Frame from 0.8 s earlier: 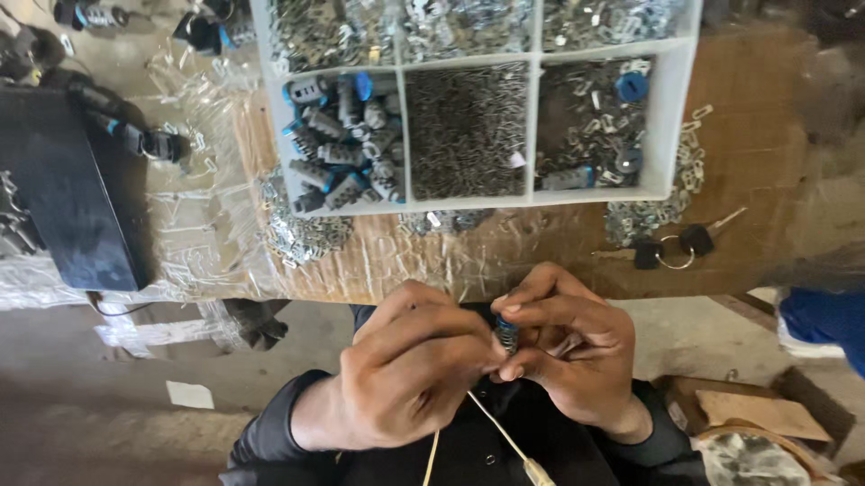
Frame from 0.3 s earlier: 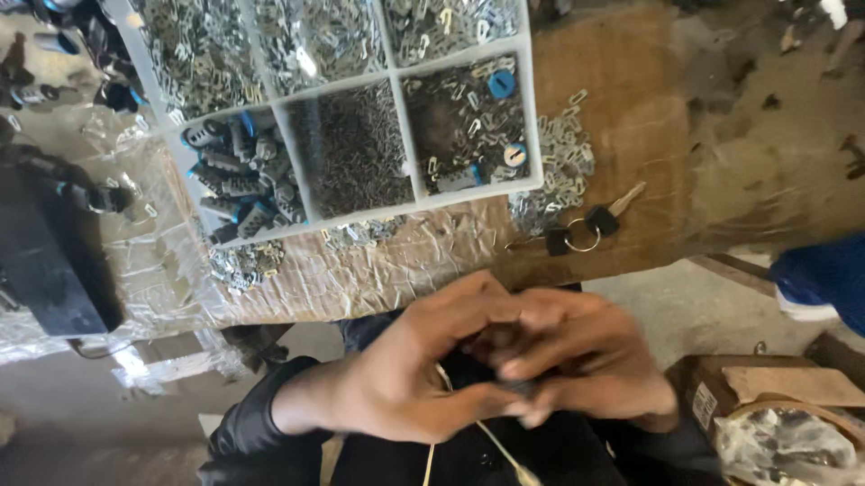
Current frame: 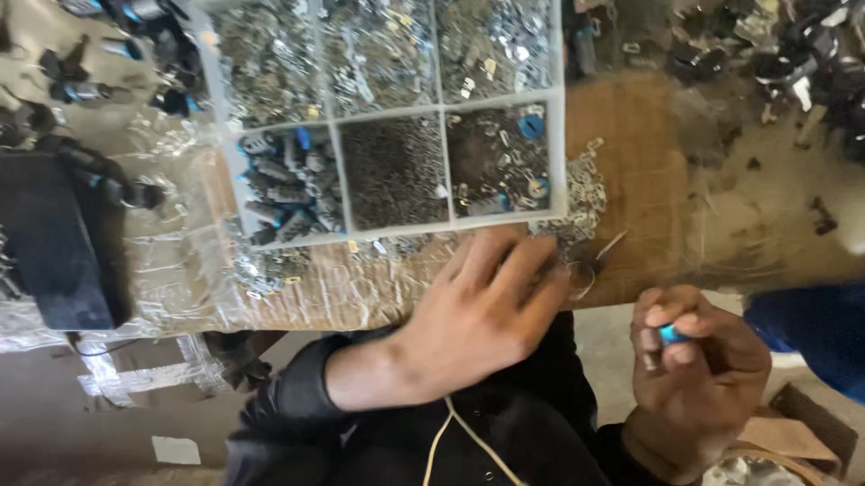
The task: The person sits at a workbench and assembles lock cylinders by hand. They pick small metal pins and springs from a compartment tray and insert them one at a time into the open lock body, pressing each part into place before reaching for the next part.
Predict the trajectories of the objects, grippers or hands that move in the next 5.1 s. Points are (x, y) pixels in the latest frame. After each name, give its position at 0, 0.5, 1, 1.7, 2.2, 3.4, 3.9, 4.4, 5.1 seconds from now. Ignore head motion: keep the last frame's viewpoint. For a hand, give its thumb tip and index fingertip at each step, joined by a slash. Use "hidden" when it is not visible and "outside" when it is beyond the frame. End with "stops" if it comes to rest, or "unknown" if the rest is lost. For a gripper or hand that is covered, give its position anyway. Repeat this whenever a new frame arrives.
two black-headed keys on a ring: (581, 274) (387, 419) hidden hidden hidden hidden hidden hidden hidden
grey lock cylinder with blue cap: hidden hidden hidden hidden hidden hidden hidden (487, 133) (466, 144)
left hand: (537, 306)/(567, 267) (381, 412)/(403, 403) (279, 244)/(264, 193) (268, 227)/(255, 211) (344, 256)/(331, 206) (334, 288)/(326, 260) (436, 245)/(426, 199) (395, 182)/(390, 157) (417, 183)/(412, 153)
right hand: (665, 355)/(668, 334) (439, 381)/(431, 344) (465, 282)/(472, 196) (442, 187)/(434, 136) (450, 183)/(441, 137) (463, 168)/(451, 135) (468, 217)/(438, 187) (507, 122)/(492, 94) (468, 175)/(473, 115)

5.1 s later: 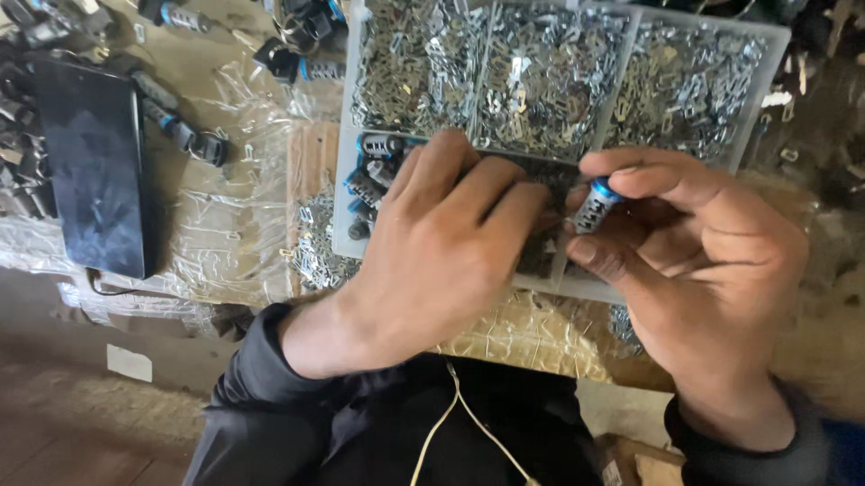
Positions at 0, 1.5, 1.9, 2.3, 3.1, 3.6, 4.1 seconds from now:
grey lock cylinder with blue cap: (595, 207) (578, 235) (575, 239) (582, 228) (600, 204) (605, 204) (579, 228)
left hand: (521, 226)/(533, 198) (530, 256)/(551, 242) (524, 256)/(549, 246) (548, 238)/(564, 215) (515, 225)/(539, 188) (512, 215)/(531, 187) (534, 240)/(539, 224)
right hand: (583, 237)/(616, 181) (571, 249)/(599, 222) (571, 250)/(594, 228) (565, 234)/(589, 204) (589, 228)/(620, 176) (590, 227)/(629, 175) (581, 244)/(605, 209)

